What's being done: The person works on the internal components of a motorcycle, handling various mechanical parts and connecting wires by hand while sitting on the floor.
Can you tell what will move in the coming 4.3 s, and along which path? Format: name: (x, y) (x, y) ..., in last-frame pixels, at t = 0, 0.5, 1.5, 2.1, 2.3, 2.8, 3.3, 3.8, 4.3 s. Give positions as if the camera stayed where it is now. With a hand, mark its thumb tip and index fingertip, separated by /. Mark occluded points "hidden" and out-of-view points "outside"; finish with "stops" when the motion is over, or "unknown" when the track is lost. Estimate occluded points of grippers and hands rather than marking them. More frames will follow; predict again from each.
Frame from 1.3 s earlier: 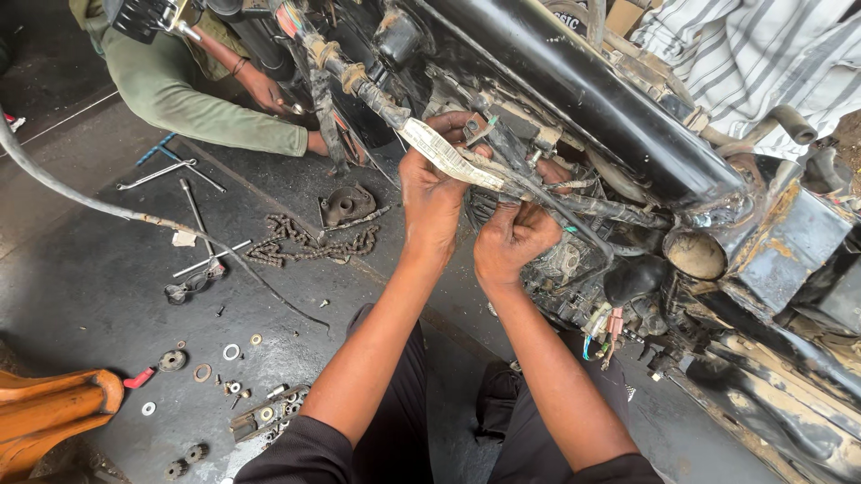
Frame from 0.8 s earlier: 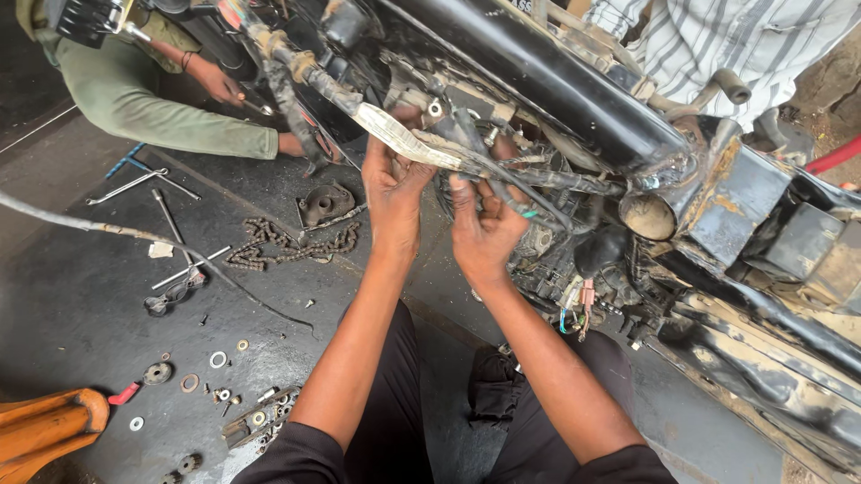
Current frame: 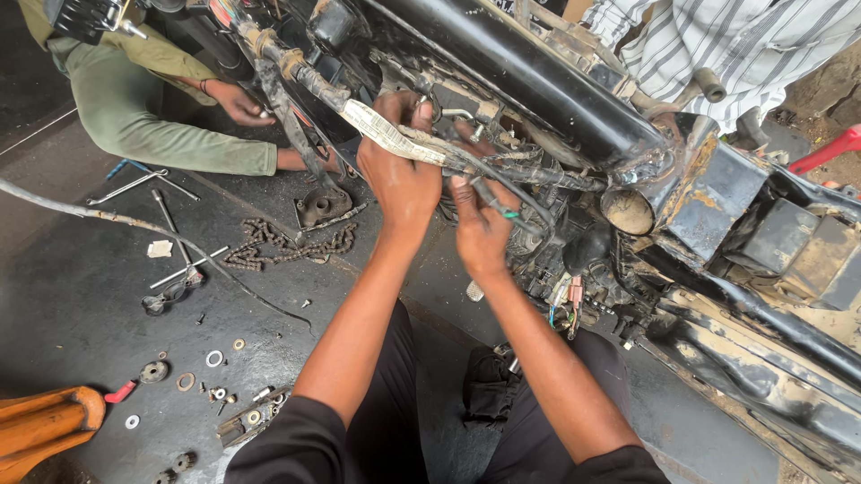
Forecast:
left hand: (424, 104)/(417, 111) (427, 103)/(414, 109) (443, 103)/(419, 113) (427, 100)/(418, 107) (421, 99)/(421, 113) (432, 104)/(425, 117) (425, 105)/(412, 111) (414, 97)/(419, 116) (413, 98)/(418, 118)
right hand: (452, 175)/(453, 144) (457, 168)/(456, 147) (492, 137)/(479, 127) (499, 141)/(460, 131) (486, 145)/(458, 132) (499, 141)/(458, 129) (503, 139)/(453, 115) (500, 143)/(452, 119) (497, 145)/(448, 120)

